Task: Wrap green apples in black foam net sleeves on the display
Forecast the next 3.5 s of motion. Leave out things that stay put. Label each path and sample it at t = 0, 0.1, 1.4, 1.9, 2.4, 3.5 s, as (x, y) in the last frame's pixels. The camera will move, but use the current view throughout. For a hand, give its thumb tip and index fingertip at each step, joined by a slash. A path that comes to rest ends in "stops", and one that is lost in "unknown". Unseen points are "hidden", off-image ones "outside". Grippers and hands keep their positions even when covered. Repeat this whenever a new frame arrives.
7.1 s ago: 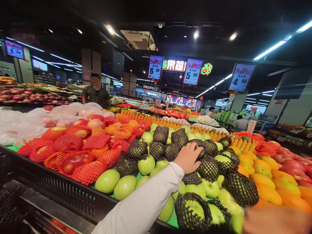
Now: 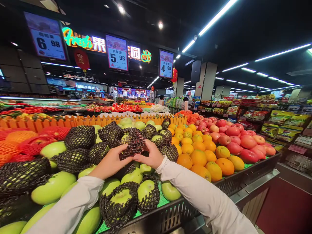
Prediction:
black foam net sleeve: (134, 144) (134, 144) (166, 153) (174, 180) (173, 181) (144, 143)
green apple: (171, 190) (171, 190) (171, 190) (171, 190) (165, 187) (126, 146)
left hand: (137, 155)/(135, 151) (137, 156)/(135, 152) (134, 156)/(137, 149) (134, 156)/(137, 149) (134, 156)/(137, 149) (135, 154)/(129, 136)

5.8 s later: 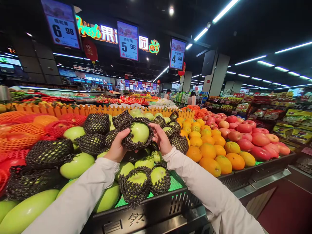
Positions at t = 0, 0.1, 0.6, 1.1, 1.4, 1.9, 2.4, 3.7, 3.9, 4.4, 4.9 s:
black foam net sleeve: (136, 135) (138, 134) (143, 128) (146, 128) (147, 127) (142, 127) (150, 125) (140, 136) (143, 135) (180, 162) (179, 171)
green apple: (139, 133) (141, 133) (148, 131) (152, 129) (154, 129) (140, 142) (147, 135) (146, 137) (147, 136) (185, 163) (183, 172)
right hand: (153, 126)/(147, 126) (147, 132)/(145, 126) (141, 138)/(151, 125) (146, 132)/(154, 123) (153, 126)/(153, 125) (143, 138)/(140, 136) (146, 134)/(149, 128) (133, 150)/(147, 121) (137, 144)/(148, 123) (179, 169)/(181, 148) (178, 178)/(177, 160)

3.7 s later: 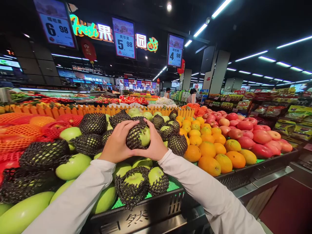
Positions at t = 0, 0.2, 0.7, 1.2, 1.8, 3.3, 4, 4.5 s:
black foam net sleeve: (136, 136) (139, 134) (178, 161) (177, 170) (176, 174) stops
green apple: (141, 136) (144, 135) (183, 162) (182, 171) stops
black foam net sleeve: hidden hidden hidden hidden hidden hidden (141, 118) (144, 128)
right hand: (129, 150)/(143, 120) (133, 144)/(145, 121) (177, 168)/(179, 147) (176, 178)/(176, 159) (167, 164)/(174, 148) (168, 120)/(168, 121) (168, 115)/(169, 113) (149, 130)/(146, 123)

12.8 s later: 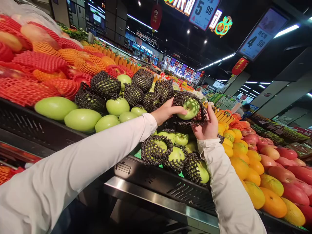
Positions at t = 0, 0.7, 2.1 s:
green apple: (189, 109) (191, 108) (200, 108)
left hand: (189, 112)/(188, 103) (188, 119)/(198, 100) (192, 123)/(198, 97)
right hand: (204, 104)/(198, 106) (185, 117)/(197, 100) (197, 110)/(206, 103)

